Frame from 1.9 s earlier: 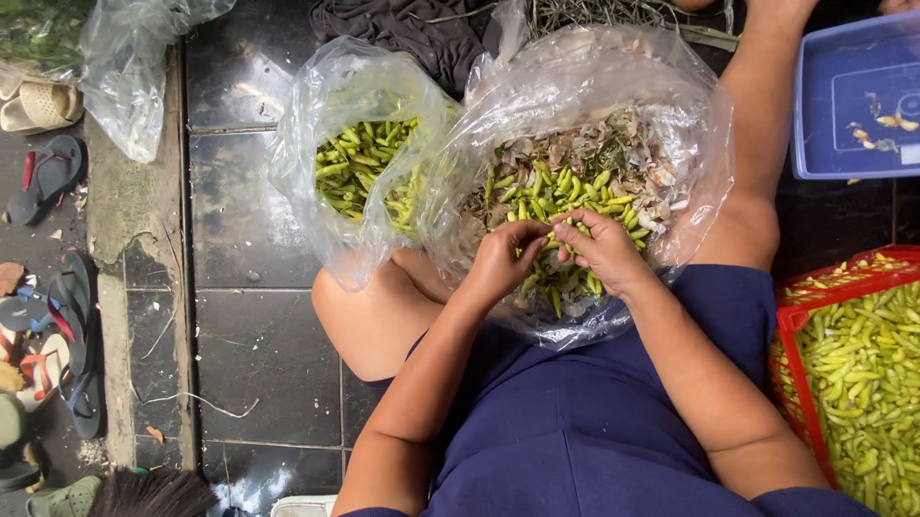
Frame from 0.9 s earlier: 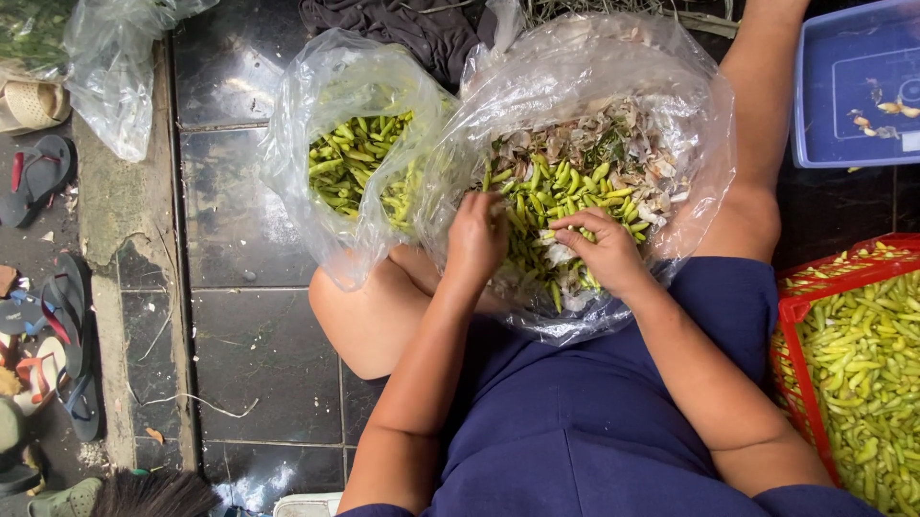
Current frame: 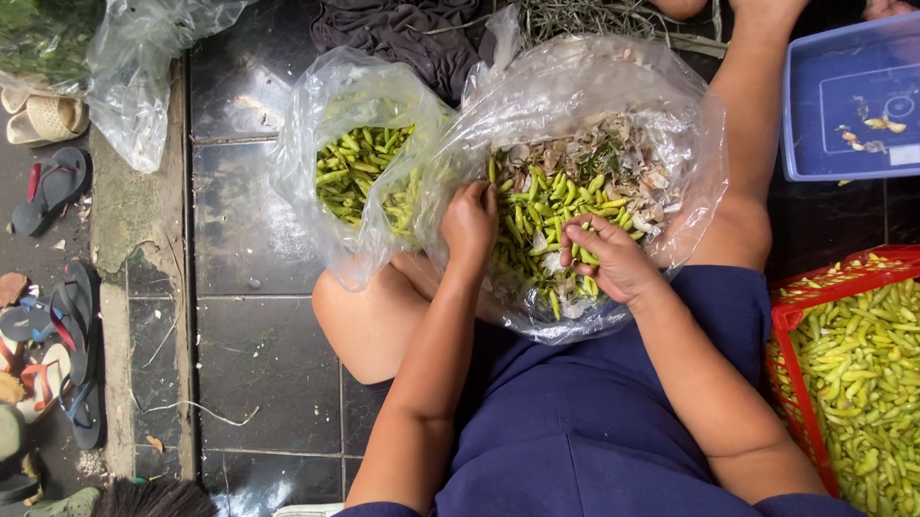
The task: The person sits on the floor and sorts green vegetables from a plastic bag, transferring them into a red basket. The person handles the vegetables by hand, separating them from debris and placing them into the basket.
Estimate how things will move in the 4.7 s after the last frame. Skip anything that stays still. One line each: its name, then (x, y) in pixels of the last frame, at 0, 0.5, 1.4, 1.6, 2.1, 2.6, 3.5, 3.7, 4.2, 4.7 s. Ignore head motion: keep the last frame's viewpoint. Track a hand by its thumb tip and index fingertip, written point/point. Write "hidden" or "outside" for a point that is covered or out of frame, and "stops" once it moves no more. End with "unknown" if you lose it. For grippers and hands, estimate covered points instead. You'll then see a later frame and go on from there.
handful of green chilies: (586, 256) (570, 245) (572, 255) (569, 235) (587, 239) (584, 237) (781, 231) outside hidden hidden
left hand: (495, 190)/(490, 191) (531, 249)/(530, 256) (521, 213)/(513, 195) (510, 214)/(511, 198) (544, 166)/(536, 165) (554, 245)/(551, 238) (537, 176)/(550, 166) (539, 175)/(541, 171) (539, 181)/(536, 147) (548, 178)/(551, 156)
right hand: (571, 230)/(565, 227) (541, 241)/(540, 232) (556, 238)/(554, 233) (551, 228)/(549, 219) (566, 230)/(567, 226) (562, 230)/(559, 218) (788, 220)/(789, 215) outside outside (703, 140)/(733, 109)

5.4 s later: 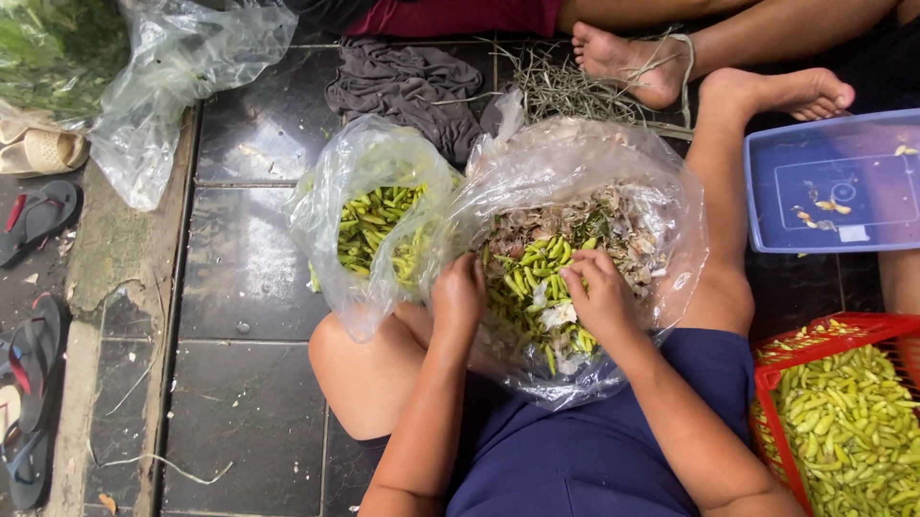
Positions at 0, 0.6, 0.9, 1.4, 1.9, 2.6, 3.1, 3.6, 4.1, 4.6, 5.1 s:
handful of green chilies: hidden hidden (536, 263) (599, 234) (550, 276) (557, 279) (596, 260) (581, 244) (581, 248) (556, 267) (550, 266)
left hand: (481, 264)/(479, 259) (497, 264)/(490, 252) (531, 276)/(533, 265) (532, 278)/(531, 265) (536, 280)/(541, 285) (540, 292)/(543, 298) (513, 274)/(520, 258) (510, 272)/(518, 263) (522, 273)/(529, 267) (537, 271)/(542, 276) (535, 274)/(538, 280)
right hand: (563, 271)/(569, 277) (556, 276)/(558, 268) (539, 273)/(541, 255) (592, 243)/(598, 231) (550, 280)/(550, 269) (550, 281)/(548, 269) (592, 248)/(587, 240) (562, 252)/(563, 241) (564, 252)/(577, 245) (552, 265)/(558, 256) (560, 256)/(552, 255)

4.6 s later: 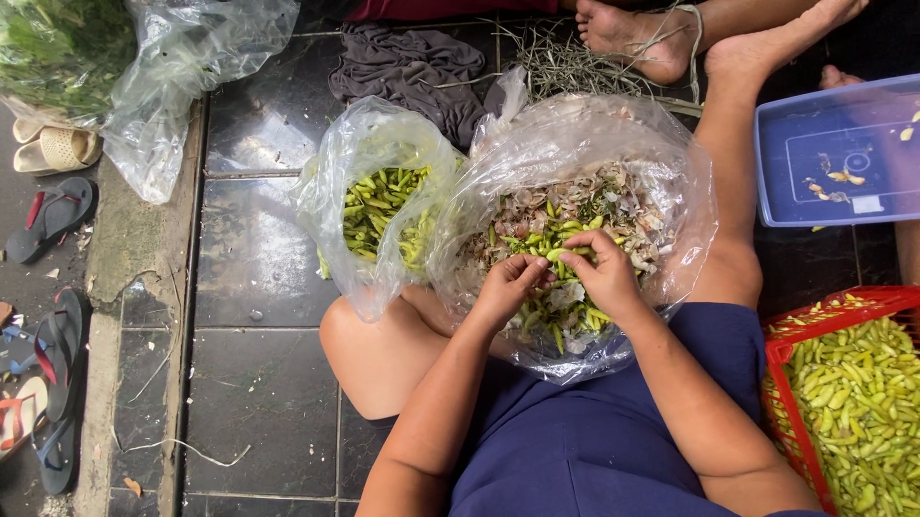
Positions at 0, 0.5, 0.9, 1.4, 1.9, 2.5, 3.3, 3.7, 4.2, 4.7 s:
handful of green chilies: (562, 254) (556, 254) (610, 216) (579, 233) (557, 265) (565, 268) (589, 251) (588, 255) (600, 248) (582, 254)
left hand: (543, 259)/(548, 264) (541, 263)/(544, 268) (508, 256)/(517, 250) (531, 262)/(533, 254) (537, 260)/(536, 262) (535, 262)/(537, 269) (517, 258)/(523, 249) (535, 264)/(541, 259) (552, 260)/(558, 259) (554, 265)/(555, 267)
right hand: (557, 253)/(563, 243) (565, 243)/(557, 242) (588, 215)/(592, 209) (572, 243)/(575, 230) (550, 269)/(550, 258) (548, 272)/(544, 266) (578, 259)/(582, 250) (584, 273)/(588, 261) (583, 256)/(580, 255) (568, 261)/(566, 254)

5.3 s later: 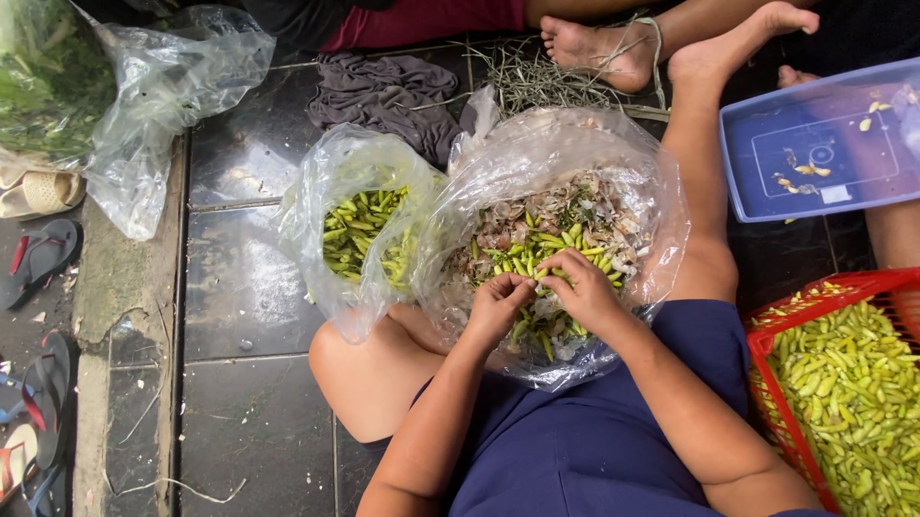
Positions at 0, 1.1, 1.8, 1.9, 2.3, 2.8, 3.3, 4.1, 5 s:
handful of green chilies: (552, 273) (557, 272) (611, 233) (589, 246) (576, 250) (568, 245) (552, 270) (543, 279) (564, 284)
left hand: (535, 281)/(536, 285) (535, 288)/(540, 290) (513, 284)/(516, 282) (512, 282)/(515, 285) (519, 279)/(523, 281) (520, 279)/(525, 279) (524, 278)/(529, 281) (518, 278)/(521, 277) (478, 265)/(466, 262)
right hand: (542, 279)/(538, 269) (544, 270)/(541, 273) (594, 232)/(594, 230) (573, 249)/(577, 244) (562, 257)/(570, 253) (557, 251)/(557, 244) (529, 272)/(528, 266) (535, 272)/(531, 270) (563, 258)/(550, 260)

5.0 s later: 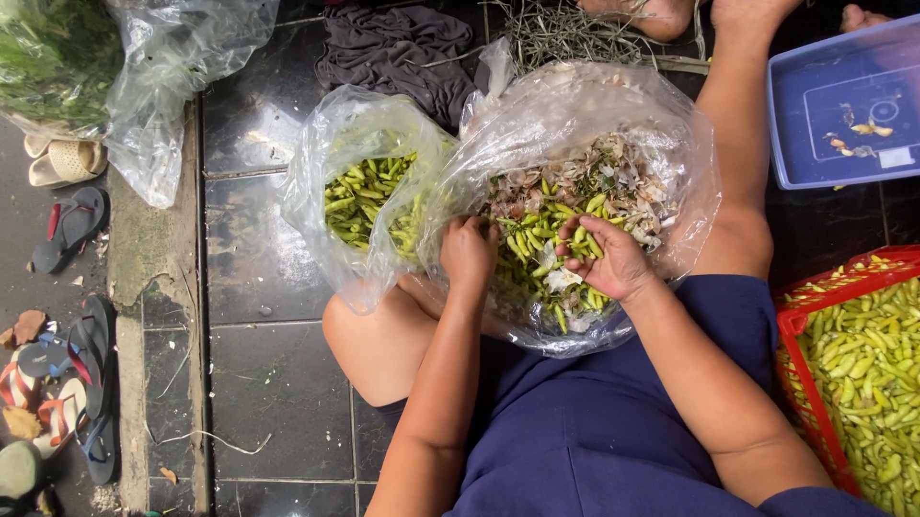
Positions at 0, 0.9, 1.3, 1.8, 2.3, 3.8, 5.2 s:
handful of green chilies: (584, 246) (555, 231) (545, 249) (573, 239) (572, 246) (655, 221) hidden
left hand: (495, 226)/(482, 223) (521, 245)/(522, 241) (516, 244)/(515, 247) (510, 245)/(496, 234) (520, 244)/(510, 240) (507, 262)/(498, 246) (515, 260)/(515, 266)
right hand: (584, 219)/(570, 220) (546, 224)/(538, 220) (531, 250)/(527, 242) (573, 215)/(568, 220) (565, 228)/(563, 226) (641, 218)/(644, 209) (530, 241)/(526, 251)

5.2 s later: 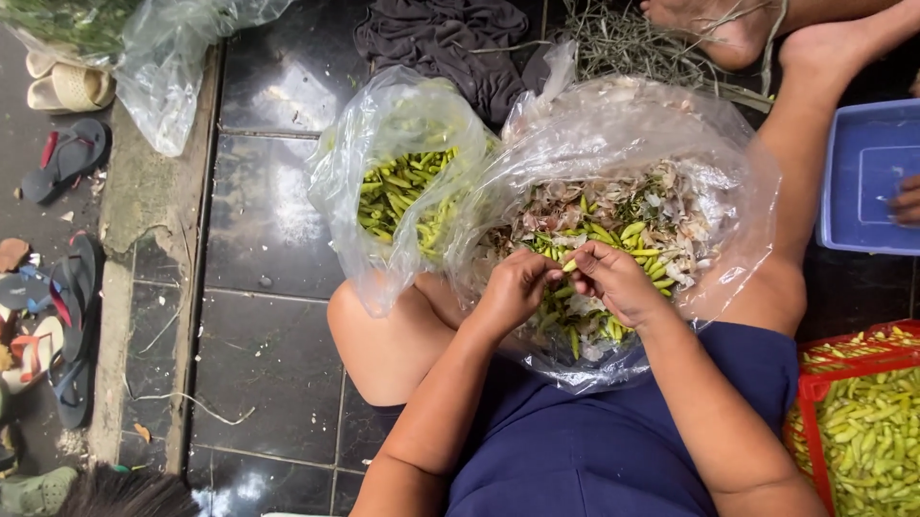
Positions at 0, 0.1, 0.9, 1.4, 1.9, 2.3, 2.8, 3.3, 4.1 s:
handful of green chilies: (571, 264) (576, 259) (559, 267) (553, 266) (591, 260) (569, 264) (562, 265) (597, 259) (558, 276)
left hand: (562, 270)/(561, 276) (562, 270)/(561, 275) (508, 260)/(503, 251) (515, 254)/(512, 258) (516, 263)/(509, 258) (536, 275)/(524, 271) (545, 278)/(544, 274) (516, 292)/(506, 285) (515, 269)/(512, 276)
right hand: (577, 252)/(570, 261) (585, 245)/(572, 257) (549, 264)/(542, 257) (540, 273)/(537, 261) (599, 232)/(583, 241) (556, 259)/(553, 250) (562, 240)/(549, 250) (592, 225)/(584, 231) (530, 276)/(535, 264)

